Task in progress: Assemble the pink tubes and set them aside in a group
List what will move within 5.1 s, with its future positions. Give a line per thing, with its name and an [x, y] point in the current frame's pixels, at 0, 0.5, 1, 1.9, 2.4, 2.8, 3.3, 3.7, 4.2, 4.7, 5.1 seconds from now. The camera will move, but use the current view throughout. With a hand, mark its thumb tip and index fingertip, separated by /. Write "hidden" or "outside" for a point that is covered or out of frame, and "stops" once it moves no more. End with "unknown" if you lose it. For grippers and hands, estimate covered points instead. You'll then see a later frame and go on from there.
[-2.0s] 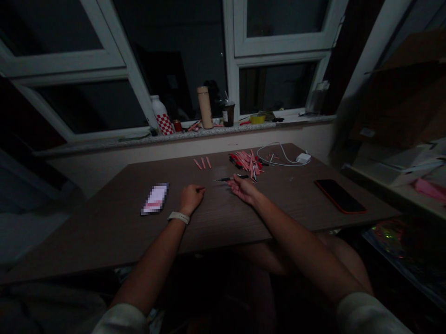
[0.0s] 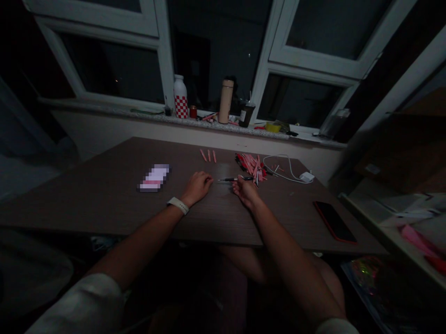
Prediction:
black and clear pen barrel: [238, 179] [239, 178] [255, 179] [234, 179] [232, 179] [237, 177] [238, 176] [238, 177] [233, 179] stops
black pen cap: [249, 178] [249, 178] [265, 180] [244, 176] [244, 177] [249, 177] [249, 176] [249, 176] [241, 176] stops
left hand: [213, 180]/[213, 181] [215, 180]/[215, 181] [211, 178]/[212, 179] [222, 188]/[221, 183] [220, 185]/[220, 184] [217, 181]/[218, 180] [213, 180]/[213, 179] [213, 180]/[212, 179] [222, 185]/[220, 184] [221, 183]/[219, 185] [219, 180]/[216, 188]
right hand: [238, 177]/[236, 180] [238, 174]/[237, 179] [255, 174]/[253, 176] [232, 175]/[233, 180] [231, 176]/[233, 179] [238, 173]/[239, 178] [239, 173]/[239, 178] [238, 173]/[239, 178] [229, 178]/[230, 179] stops

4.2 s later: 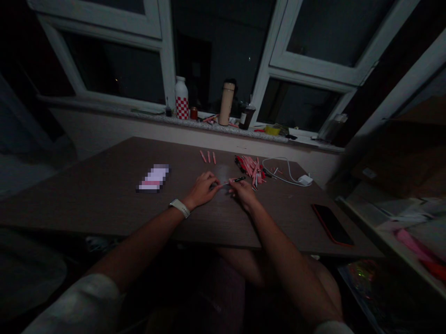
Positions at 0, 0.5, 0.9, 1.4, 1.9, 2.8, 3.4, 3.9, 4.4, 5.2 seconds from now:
black and clear pen barrel: [233, 181] [232, 181] [231, 181] [230, 181] [230, 181] [230, 181] [231, 183] [232, 186] [230, 187] [223, 190]
right hand: [229, 180]/[230, 181] [230, 176]/[232, 182] [230, 177]/[231, 182] [231, 177]/[231, 180] [230, 177]/[230, 180] [229, 178]/[229, 181] [240, 176]/[241, 178] stops

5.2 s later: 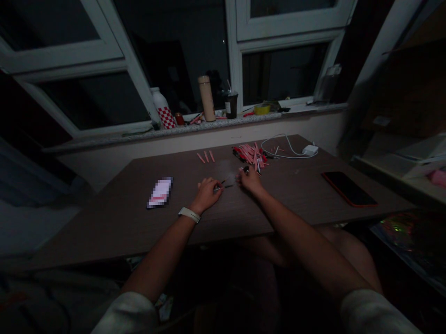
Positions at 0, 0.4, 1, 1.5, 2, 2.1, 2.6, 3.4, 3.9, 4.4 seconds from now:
black and clear pen barrel: [228, 186] [228, 186] [228, 186] [228, 186] [228, 186] [228, 186] [228, 186] [226, 178] stops
left hand: [222, 189]/[221, 188] [222, 189]/[221, 187] [222, 189]/[219, 186] [226, 188]/[226, 186] [224, 185]/[223, 184] [223, 182]/[221, 182] [216, 178]/[215, 178] [220, 179]/[223, 177] [220, 179]/[223, 177] [222, 181]/[224, 179]
right hand: [239, 169]/[241, 172] [237, 173]/[239, 174] [235, 177]/[237, 175] [234, 176]/[238, 174] [243, 162]/[246, 162] [245, 161]/[246, 162] [230, 188]/[231, 183] [229, 177]/[229, 177] [228, 177]/[228, 177] [226, 179]/[228, 181]

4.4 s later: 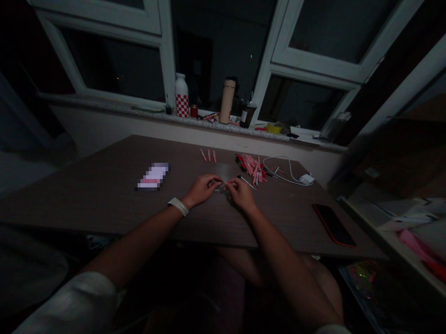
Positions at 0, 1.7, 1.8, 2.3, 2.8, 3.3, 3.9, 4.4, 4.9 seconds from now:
black pen cap: hidden [241, 176] [242, 176] [240, 176] [238, 178] [237, 178] [234, 179] [235, 182] [236, 184]
left hand: [221, 183]/[222, 182] [221, 184]/[220, 183] [221, 184]/[220, 183] [221, 184]/[220, 183] [222, 185]/[221, 184] [222, 185]/[220, 184] [223, 187]/[218, 185] [218, 178]/[216, 180] [217, 190]/[214, 186]
right hand: [225, 183]/[226, 185] [235, 178]/[240, 183] [235, 176]/[240, 181] [231, 178]/[237, 179] [229, 180]/[234, 179] [228, 180]/[233, 180] [227, 183]/[231, 181] [224, 186]/[225, 180] [235, 176]/[240, 173]

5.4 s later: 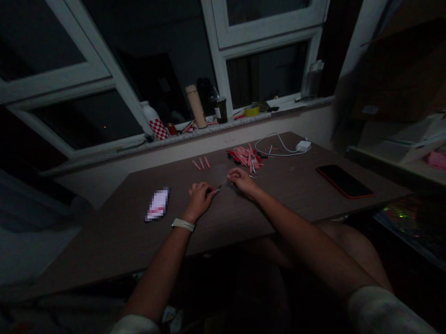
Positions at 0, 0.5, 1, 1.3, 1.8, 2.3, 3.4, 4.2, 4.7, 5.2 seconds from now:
black and clear pen barrel: [229, 182] [221, 188] [221, 185] [224, 179] [227, 179] [220, 185] [225, 180] [217, 183] [213, 182] [213, 183]
thin dark pen refill: [215, 189] [215, 189] [216, 189] [216, 189] [216, 189] hidden [217, 188] [206, 181] [197, 176] [203, 179]
left hand: [217, 192]/[214, 192] [219, 192]/[216, 189] [215, 187]/[215, 186] [205, 184]/[206, 181] [215, 193]/[213, 192] [218, 190]/[214, 184] [213, 189]/[212, 189] [218, 185]/[216, 178] [203, 177]/[204, 181] [212, 181]/[212, 183]
right hand: [225, 177]/[229, 175] [219, 191]/[220, 191] [222, 185]/[223, 184] [226, 181]/[226, 180] [229, 179]/[229, 179] [225, 184]/[225, 183] [227, 181]/[227, 181] [219, 182]/[220, 188] [216, 186]/[218, 191] [216, 188]/[214, 192]

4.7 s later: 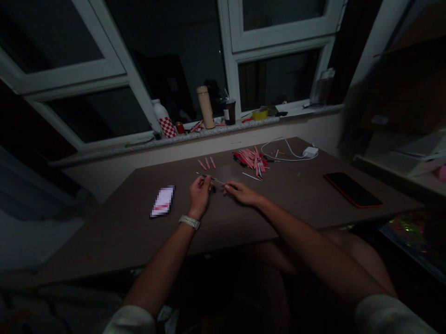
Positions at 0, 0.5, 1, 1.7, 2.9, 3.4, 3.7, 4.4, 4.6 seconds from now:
left hand: [210, 176]/[211, 181] [219, 181]/[218, 183] [219, 181]/[218, 184] [202, 175]/[206, 179] [221, 181]/[219, 184] [222, 184]/[221, 186] [221, 183]/[220, 182] [222, 185]/[216, 179] [220, 182]/[217, 182]

